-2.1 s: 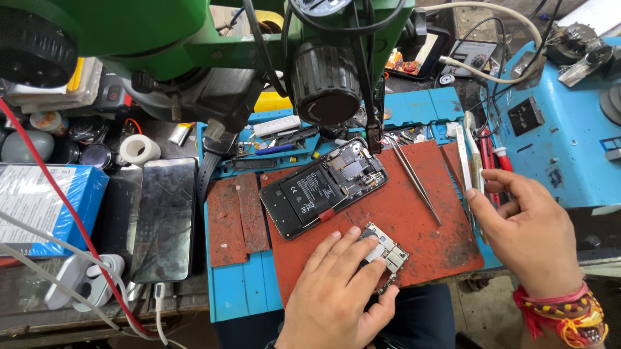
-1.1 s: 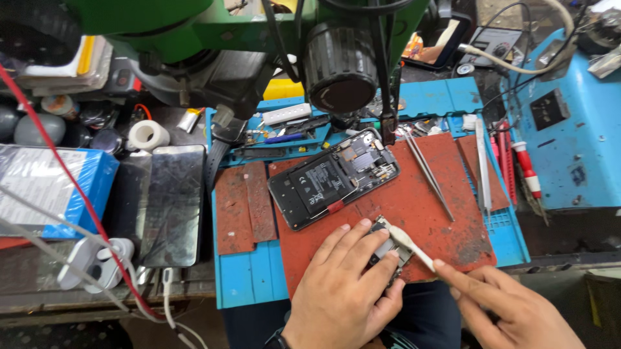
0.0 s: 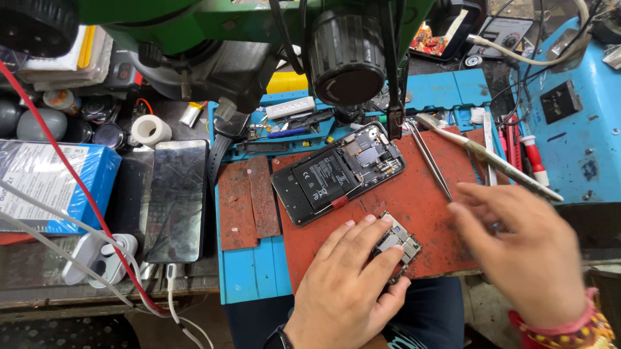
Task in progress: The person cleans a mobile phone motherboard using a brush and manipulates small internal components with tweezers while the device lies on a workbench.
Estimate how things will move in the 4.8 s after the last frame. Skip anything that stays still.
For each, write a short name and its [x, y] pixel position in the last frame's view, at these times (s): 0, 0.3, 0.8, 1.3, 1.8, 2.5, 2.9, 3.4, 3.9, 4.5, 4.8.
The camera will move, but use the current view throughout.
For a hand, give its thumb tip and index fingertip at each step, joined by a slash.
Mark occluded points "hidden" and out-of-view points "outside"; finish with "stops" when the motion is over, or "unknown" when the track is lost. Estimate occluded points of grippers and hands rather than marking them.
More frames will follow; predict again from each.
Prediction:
long pointed steel tweezers: [432, 167] [430, 167] [490, 176] [472, 283] [465, 283] [465, 278] [461, 271] [460, 271] [453, 262] [459, 257] [532, 224]
left hand: [404, 284]/[398, 250] [404, 285]/[394, 256] [402, 280]/[392, 249] [401, 282]/[393, 246] [401, 283]/[392, 247] [401, 282]/[393, 247] [400, 283]/[392, 248] [397, 282]/[391, 247] [397, 282]/[391, 250] [395, 284]/[393, 253] [384, 288]/[402, 245]
right hand: [453, 208]/[460, 184] [443, 205]/[450, 178] [500, 218]/[470, 199] [425, 263]/[428, 253] [420, 261]/[423, 250] [422, 259]/[422, 246] [420, 256]/[419, 239] [417, 256]/[417, 243] [413, 246]/[413, 230] [420, 244]/[418, 229] [498, 216]/[469, 232]

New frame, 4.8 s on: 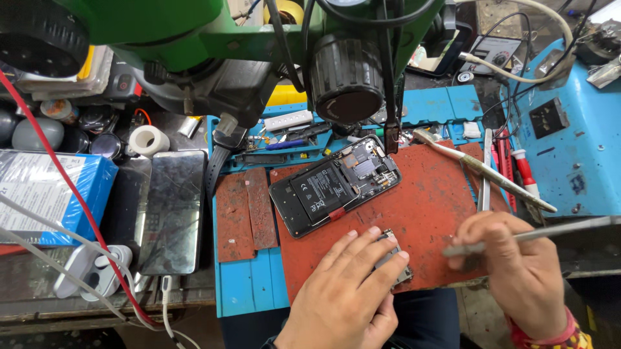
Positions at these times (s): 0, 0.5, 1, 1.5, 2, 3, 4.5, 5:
phone motherboard: [389, 259] [381, 261] [382, 266] [381, 268] [383, 267] [373, 261] stops
white toothbrush: [483, 170] [483, 170] [483, 170] [483, 170] [487, 173] [499, 156] stops
long pointed steel tweezers: [529, 236] [486, 240] [447, 205] [447, 205] [447, 205] [436, 217] [436, 287] [435, 285]
left hand: [384, 298]/[402, 255] [390, 300]/[395, 239] [397, 296]/[400, 240] [395, 297]/[401, 244] [407, 310]/[402, 246] [374, 289]/[385, 240] [395, 298]/[373, 256] [395, 297]/[374, 254]
right hand: [495, 227]/[467, 242] [457, 239]/[458, 198] [466, 230]/[469, 198] [553, 231]/[510, 240] [491, 199]/[498, 180] [463, 215]/[452, 194] [416, 269]/[434, 276] [413, 268]/[431, 272]

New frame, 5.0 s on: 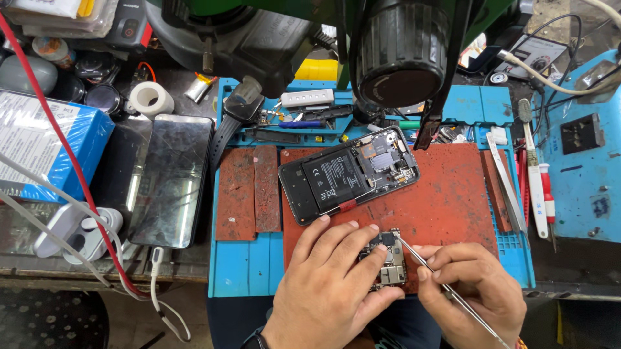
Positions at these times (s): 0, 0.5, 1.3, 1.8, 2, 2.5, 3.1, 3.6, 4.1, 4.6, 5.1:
phone motherboard: [383, 259] [384, 257] [385, 258] [385, 255] [385, 255] [386, 253] [385, 253] [386, 253] [384, 245] stops
long pointed steel tweezers: [454, 294] [455, 292] [466, 290] [486, 291] [491, 291] [489, 292] [487, 293] [489, 294] [496, 294] [481, 238] [459, 200]
left hand: [398, 297]/[380, 251] [398, 296]/[380, 249] [398, 296]/[382, 249] [380, 287]/[390, 259] [377, 286]/[388, 260] [374, 291]/[386, 260] [375, 290]/[388, 261] [374, 290]/[388, 260] [374, 295]/[393, 256] [399, 301]/[391, 257] [391, 285]/[386, 257]
right hand: [418, 268]/[437, 276] [423, 266]/[443, 273] [431, 266]/[446, 274] [440, 270]/[467, 286] [441, 270]/[469, 288] [438, 272]/[467, 288] [438, 270]/[468, 288] [438, 270]/[468, 288] [443, 270]/[468, 288] [466, 226]/[483, 188] [511, 195]/[526, 183]

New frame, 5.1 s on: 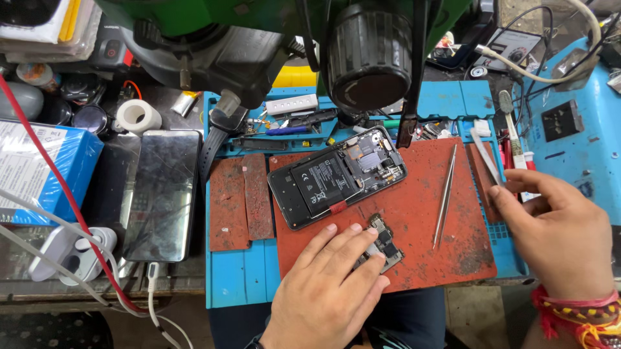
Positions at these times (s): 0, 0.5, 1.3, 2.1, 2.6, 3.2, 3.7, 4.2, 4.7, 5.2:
phone motherboard: [376, 246] [373, 247] [374, 249] [375, 252] [374, 249] [377, 252] [381, 252] [381, 259] stops
white toothbrush: [516, 150] [511, 154] [459, 281] [437, 296] [426, 291] [478, 259] [499, 257] [407, 236] stops
flat silver tweezers: [493, 173] [503, 179] [517, 190] stops
left hand: [384, 286]/[377, 258] [384, 285]/[378, 255] [385, 289]/[374, 260] [388, 289]/[376, 265] [385, 288]/[376, 262] [385, 281]/[363, 245] [385, 290]/[378, 258] [380, 292]/[384, 270] stops
right hand: [496, 190]/[510, 178] [515, 167]/[530, 144] [473, 315]/[451, 272] [442, 321]/[423, 277] [439, 325]/[421, 282] [483, 296]/[492, 252] [491, 284]/[511, 242] [383, 279]/[413, 205] [381, 272]/[400, 214] [386, 269]/[400, 217]

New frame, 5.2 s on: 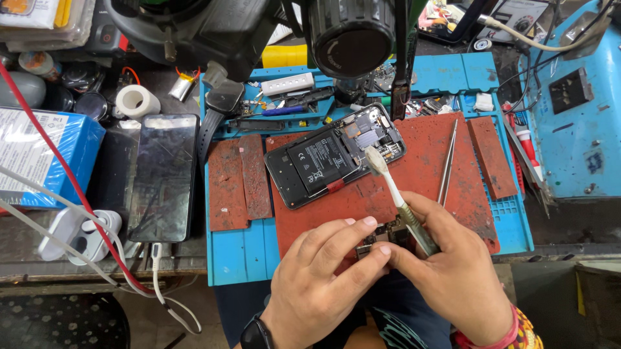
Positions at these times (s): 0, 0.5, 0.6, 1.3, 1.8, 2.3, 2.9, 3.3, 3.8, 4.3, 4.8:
phone motherboard: [384, 238] [385, 240] [385, 239] [385, 239] [386, 239] [386, 240] [400, 263] [396, 262] [388, 258] [380, 260] [384, 265]
white toothbrush: [405, 208] [404, 214] [403, 215] [402, 212] [404, 211] [412, 216] [464, 267] [499, 254] [509, 287] [498, 291] [498, 293]
left hand: [381, 266]/[385, 247] [379, 266]/[385, 248] [379, 269]/[384, 249] [376, 268]/[385, 246] [380, 268]/[385, 247] [385, 273]/[384, 247] [372, 268]/[374, 241] [362, 275]/[370, 262] [362, 292]/[371, 226] [384, 272]/[388, 248] [384, 272]/[387, 254]
right hand: [387, 247]/[402, 194] [386, 254]/[398, 198] [389, 254]/[396, 198] [384, 256]/[398, 205] [386, 250]/[396, 204] [400, 257]/[400, 210] [415, 269]/[428, 260] [440, 252]/[436, 233] [426, 261]/[424, 241] [418, 260]/[425, 241] [414, 265]/[429, 246]

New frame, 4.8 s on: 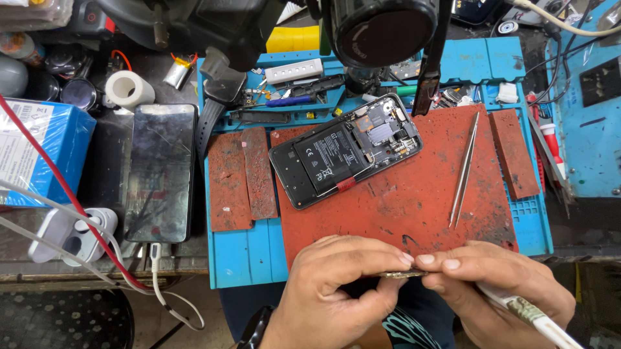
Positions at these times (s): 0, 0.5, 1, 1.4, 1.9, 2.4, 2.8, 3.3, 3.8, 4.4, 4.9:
phone motherboard: [398, 274] [396, 274] [389, 262] [387, 263] [386, 262] [397, 243] [402, 239] [402, 241] [403, 245] [410, 247] [426, 256]
white toothbrush: [524, 310] [529, 303] [538, 273] [536, 282] [529, 278] [520, 289] [453, 292] [455, 298] [457, 301] [530, 277] [517, 268]
left hand: [398, 283]/[403, 265] [393, 283]/[398, 266] [398, 284]/[399, 253] [395, 277]/[400, 257] [391, 274]/[397, 254] [390, 264]/[392, 230] [392, 264]/[395, 231] [397, 267]/[397, 231] [397, 271]/[399, 235] [392, 270]/[397, 236] [391, 272]/[399, 249]
right hand: [429, 274]/[447, 256] [431, 275]/[452, 259] [439, 257]/[452, 245] [437, 259]/[451, 249] [430, 260]/[443, 250] [423, 240]/[444, 231] [403, 250]/[424, 232] [407, 249]/[424, 232] [411, 252]/[425, 236] [446, 254]/[485, 222] [423, 268]/[426, 236]

